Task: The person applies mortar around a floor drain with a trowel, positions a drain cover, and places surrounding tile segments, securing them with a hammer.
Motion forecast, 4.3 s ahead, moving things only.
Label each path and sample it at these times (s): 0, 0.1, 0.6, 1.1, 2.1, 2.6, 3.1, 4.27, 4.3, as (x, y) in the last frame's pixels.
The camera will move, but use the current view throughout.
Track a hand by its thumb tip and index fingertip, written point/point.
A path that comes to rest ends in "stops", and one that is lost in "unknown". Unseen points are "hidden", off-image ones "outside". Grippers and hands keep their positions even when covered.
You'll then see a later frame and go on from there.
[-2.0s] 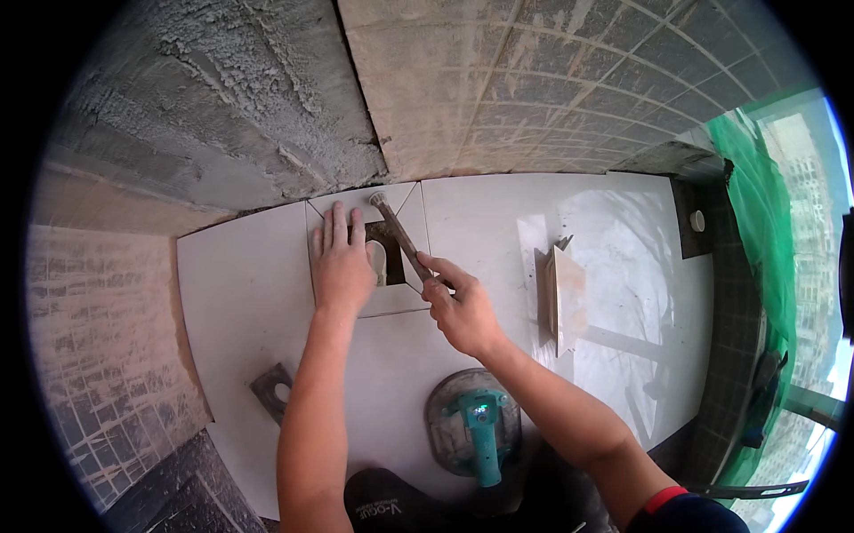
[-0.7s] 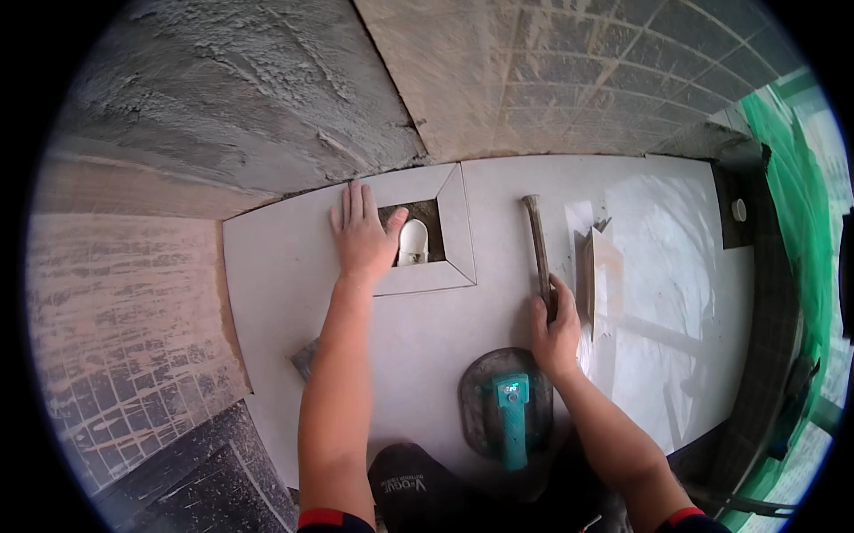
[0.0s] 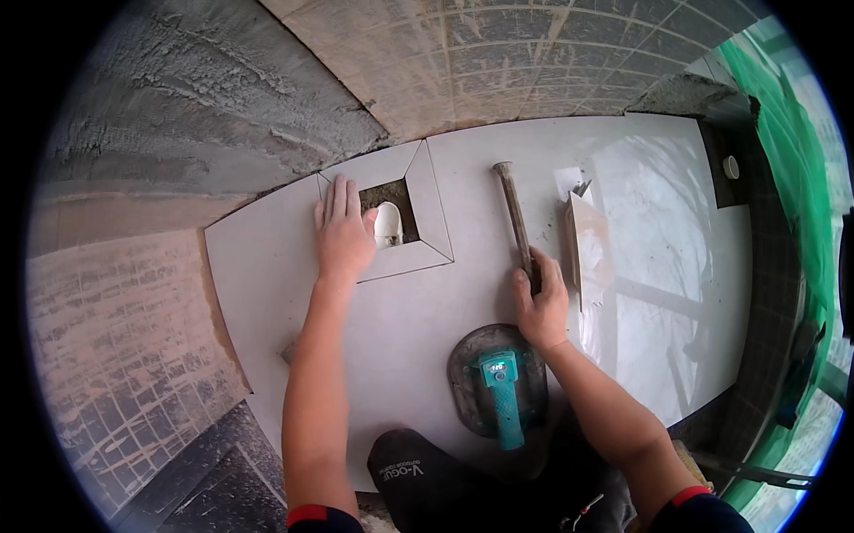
small metal hammer: (516, 225) (519, 225) (517, 243) (515, 261) stops
trowel with lime-green handle: hidden hidden hidden outside (652, 498) (659, 514) (637, 504) (652, 519) (647, 517)
yellow mortar bucket: (686, 461) (686, 461) (686, 461) (669, 492) (659, 489) (656, 486) (656, 482) (658, 492) (659, 493)
left hand: (365, 211)/(352, 181) (360, 221)/(341, 194) (391, 413)/(391, 403) (390, 413)/(375, 386) (639, 513)/(632, 501) (638, 507)/(638, 486) (651, 497)/(645, 476) (651, 497)/(644, 482) (651, 498)/(644, 483)
right hand: (523, 273)/(534, 250) (525, 271)/(535, 255) (526, 295)/(536, 279) (697, 526)/(695, 527) (645, 522)/(643, 518) (665, 530)/outside (639, 517)/(637, 516) outside outside

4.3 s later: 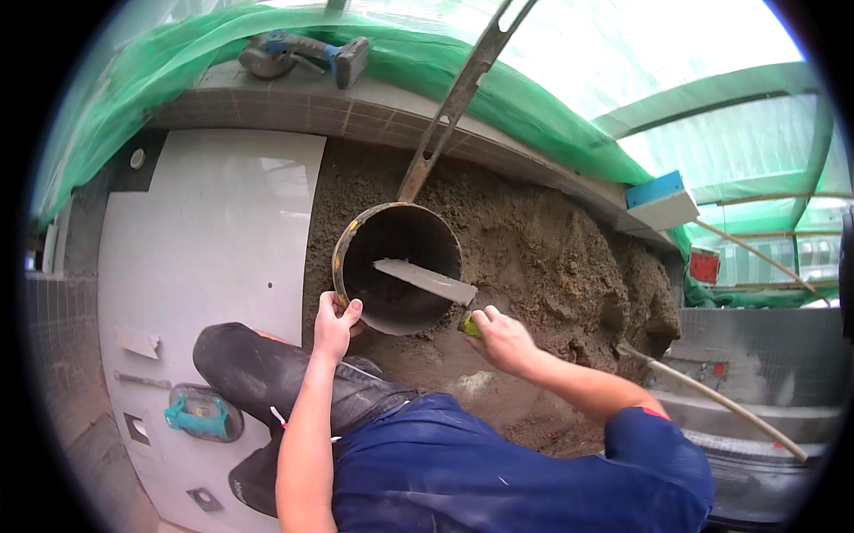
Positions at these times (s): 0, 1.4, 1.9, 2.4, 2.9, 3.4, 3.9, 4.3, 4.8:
trowel with lime-green handle: (435, 284) (496, 260) (412, 272) (444, 283) (421, 285) (141, 411) (140, 439) (148, 438) (151, 434)
yellow mortar bucket: (396, 268) (392, 268) (387, 270) (391, 270) (356, 265) stops
left hand: (359, 299)/(348, 299) (370, 295)/(351, 292) (376, 299)/(352, 293) (379, 301)/(354, 292) (222, 386)/(223, 380) (226, 490)/(224, 494) (252, 501)/(262, 516) stops
right hand: (473, 338)/(481, 322) (538, 292)/(563, 290) (442, 291)/(462, 276) (462, 284)/(496, 276) (467, 281)/(475, 302) (168, 398)/(196, 425) (168, 466)/(174, 460) (178, 471)/(181, 461) (183, 470)/(182, 457)

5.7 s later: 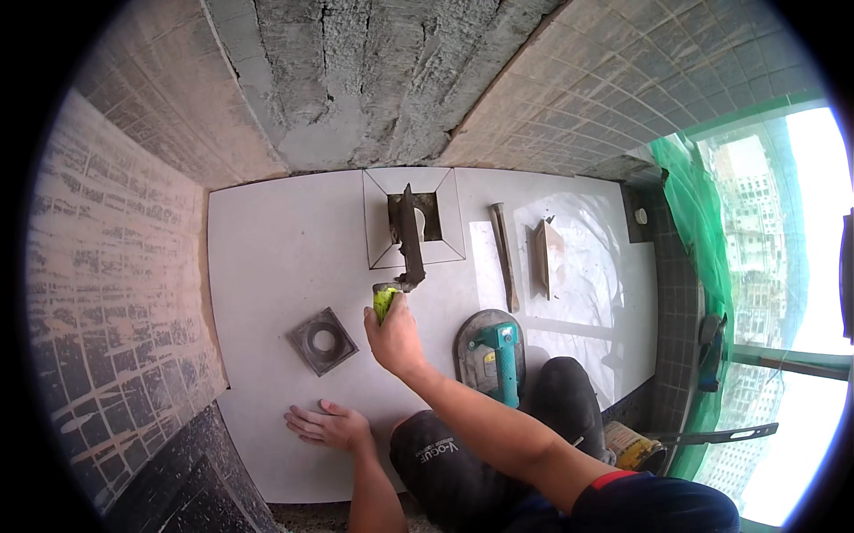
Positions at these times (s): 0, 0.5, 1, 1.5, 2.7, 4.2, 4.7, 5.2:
trowel with lime-green handle: (411, 248) (408, 252) (411, 258) (407, 266) (675, 483) (625, 492) (609, 351) (470, 244)
right hand: (368, 308)/(390, 303) (369, 318)/(392, 310) (370, 324)/(392, 316) (372, 332)/(395, 328) (684, 497)/(680, 494) (642, 506)/(632, 513) (634, 401)/(602, 421) (447, 306)/(460, 306)

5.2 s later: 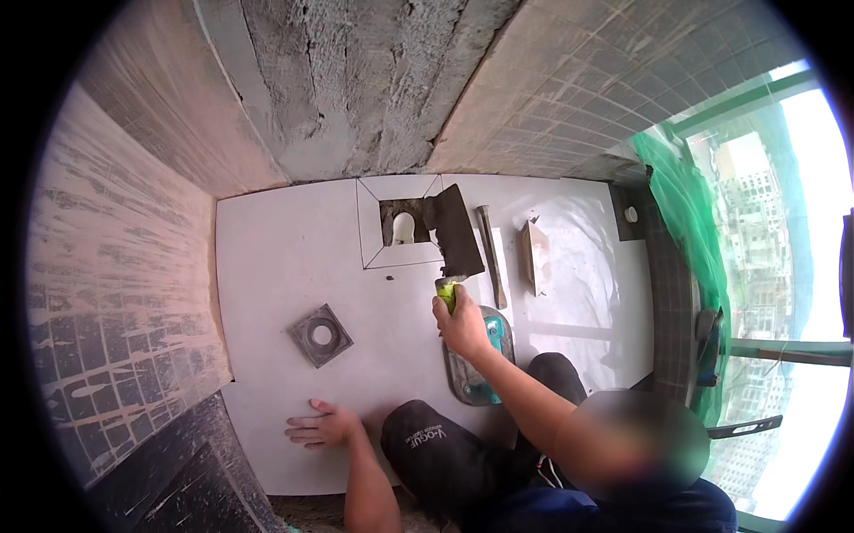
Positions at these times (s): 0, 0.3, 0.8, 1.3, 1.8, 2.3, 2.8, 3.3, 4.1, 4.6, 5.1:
trowel with lime-green handle: (455, 243) (444, 246) (449, 244) (458, 246) (461, 254) (453, 258) (452, 270) (481, 260) (467, 241) (725, 354) (638, 487)
right hand: (434, 301)/(447, 302) (425, 303)/(440, 303) (430, 298)/(444, 301) (444, 301)/(458, 303) (461, 294)/(464, 304) (467, 278)/(461, 291) (469, 287)/(460, 300) (494, 289)/(487, 303) (488, 274)/(489, 286) (690, 423)/(688, 418) (624, 525)/(626, 524)

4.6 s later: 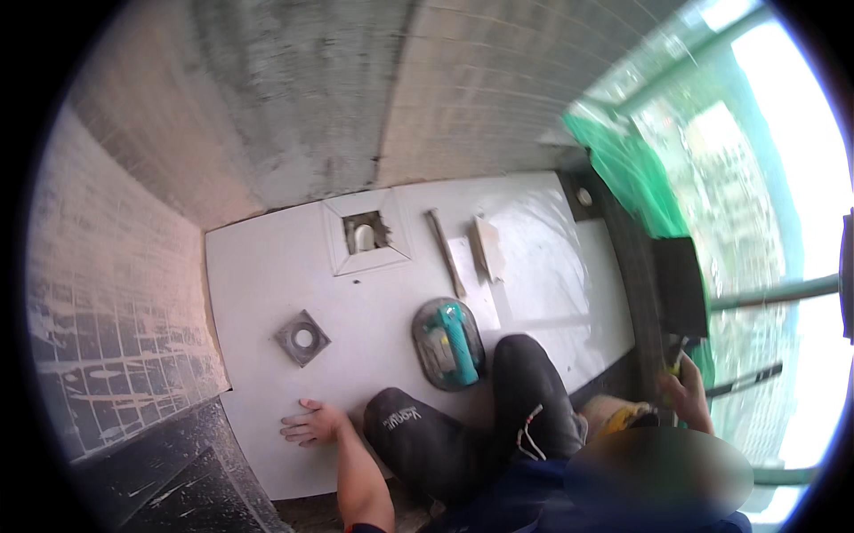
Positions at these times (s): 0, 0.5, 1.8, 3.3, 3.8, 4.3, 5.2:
trowel with lime-green handle: (682, 298) (642, 455) (615, 419) (605, 480) (608, 505) (606, 480) (580, 461)
left hand: (298, 406)/(283, 424) (313, 404)/(293, 401) (594, 438)/(593, 407) (606, 427)/(588, 424) stops
right hand: (661, 374)/(658, 370) (635, 495)/(638, 493) (597, 445)/(597, 441) (616, 515)/(621, 508) outside/(614, 525) (605, 508)/(593, 517) (566, 485)/(576, 478)

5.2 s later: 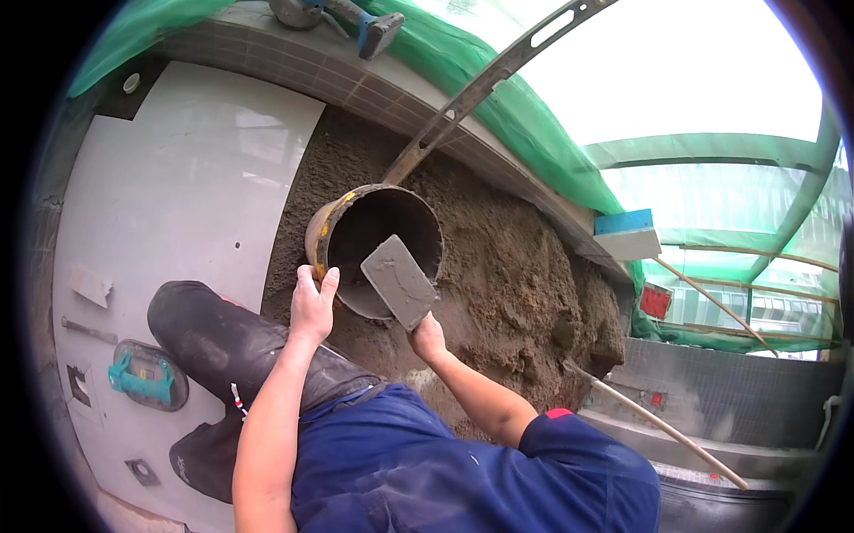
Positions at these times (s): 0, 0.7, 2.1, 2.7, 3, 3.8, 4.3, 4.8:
trowel with lime-green handle: (400, 284) (474, 321) (430, 296) (410, 289) (411, 302) (437, 218) (133, 250) (75, 333)
yellow mortar bucket: (376, 249) (380, 247) (377, 243) (373, 245) (376, 244) (358, 232) stops
left hand: (334, 270)/(320, 276) (335, 270)/(322, 274) (349, 262)/(323, 258) (347, 263)/(323, 260) (348, 264)/(325, 262) (282, 305)/(266, 289) (177, 470)/(192, 478) (181, 471)/(201, 490)
right hand: (409, 323)/(415, 305) (454, 367)/(461, 354) (459, 350)/(466, 348) (456, 352)/(462, 352) (445, 357)/(449, 353) (475, 270)/(479, 255) (183, 258)/(170, 240) (90, 322)/(88, 304)

